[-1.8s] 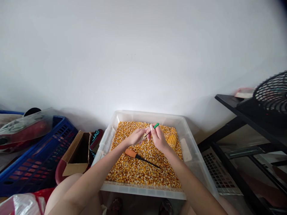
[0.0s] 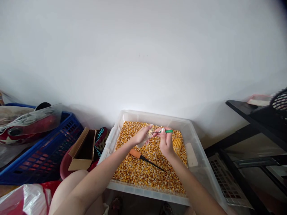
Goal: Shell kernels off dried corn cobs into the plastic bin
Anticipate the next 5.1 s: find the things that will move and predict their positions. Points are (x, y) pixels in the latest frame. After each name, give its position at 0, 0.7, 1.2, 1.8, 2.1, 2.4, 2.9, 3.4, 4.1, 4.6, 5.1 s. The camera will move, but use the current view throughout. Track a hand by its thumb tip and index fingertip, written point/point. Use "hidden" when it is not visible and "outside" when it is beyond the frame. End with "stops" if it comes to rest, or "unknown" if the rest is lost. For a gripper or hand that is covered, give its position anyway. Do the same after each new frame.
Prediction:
green-handled pick tool: (163, 132) (159, 131) (163, 129) (157, 131) (157, 130) (157, 132) (154, 133) (157, 132) (155, 133) (156, 133) (152, 134)
right hand: (162, 132)/(159, 131) (159, 130)/(157, 131) (163, 128)/(160, 129) (151, 131)/(154, 134) (153, 130)/(153, 134) (154, 133)/(156, 137) (154, 135)/(153, 136) (154, 133)/(156, 137) (152, 134)/(154, 137) stops

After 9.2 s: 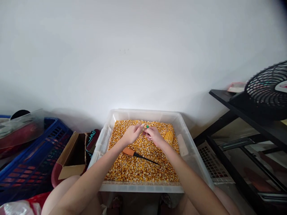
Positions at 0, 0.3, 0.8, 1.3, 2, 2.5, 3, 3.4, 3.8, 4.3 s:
pale stripped corn cob: (139, 131) (138, 132) (136, 136) (136, 137) (136, 136) (136, 137) (136, 137) (137, 137) (137, 136) (136, 135)
green-handled pick tool: (148, 128) (145, 131) (147, 128) (146, 129) (155, 122) (155, 122) (153, 124) stops
left hand: (143, 125)/(142, 134) (142, 124)/(139, 132) (140, 121)/(143, 131) (144, 123)/(143, 129) (139, 120)/(142, 129) (141, 121)/(144, 129) (141, 121)/(143, 129) (144, 125)/(145, 132) (143, 125)/(145, 133) (141, 124)/(142, 131)
right hand: (145, 129)/(146, 135) (143, 133)/(143, 138) (143, 128)/(144, 135) (143, 130)/(145, 135) (158, 117)/(152, 124) (154, 121)/(150, 123) (152, 121)/(150, 124) (152, 120)/(150, 124) (151, 121)/(149, 127) (152, 122)/(148, 126)

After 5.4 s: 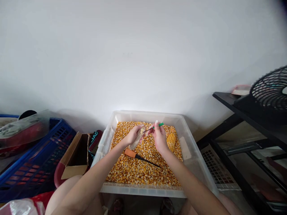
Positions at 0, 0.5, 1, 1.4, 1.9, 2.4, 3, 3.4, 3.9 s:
pale stripped corn cob: (137, 138) (136, 138) (138, 140) (138, 140) (138, 140) (139, 142) stops
left hand: (142, 126)/(145, 134) (141, 125)/(143, 134) (145, 128)/(147, 137) (144, 127)/(146, 135) (144, 127)/(147, 135) (144, 129)/(148, 136) stops

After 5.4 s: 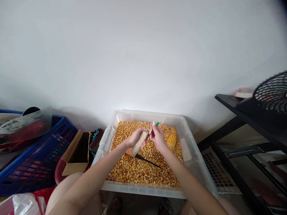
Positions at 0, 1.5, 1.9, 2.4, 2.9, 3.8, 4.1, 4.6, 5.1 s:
right hand: (154, 123)/(151, 132) (156, 123)/(152, 129) (154, 122)/(152, 133) (157, 122)/(152, 129) (155, 122)/(152, 131) (154, 123)/(150, 132) (151, 125)/(151, 134) (153, 123)/(150, 131) (149, 125)/(149, 133)

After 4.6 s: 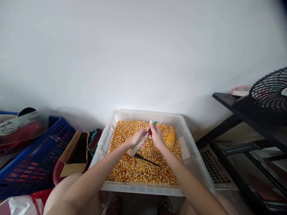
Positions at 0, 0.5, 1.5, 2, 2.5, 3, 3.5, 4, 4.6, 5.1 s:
pale stripped corn cob: (138, 145) (138, 144) (137, 144) (136, 139) (136, 137) (139, 132) (142, 129) (141, 132) (143, 132) (142, 128)
green-handled pick tool: (152, 126) (150, 126) (150, 126) (151, 126) (146, 129) (156, 124) (157, 123) (148, 129) (150, 129) (155, 125)
right hand: (152, 122)/(148, 130) (147, 124)/(148, 132) (148, 124)/(147, 132) (148, 124)/(146, 131) (143, 127)/(142, 134) (157, 120)/(153, 124) (153, 121)/(154, 127) (146, 131)/(147, 134) (146, 128)/(149, 135) (151, 124)/(156, 130)

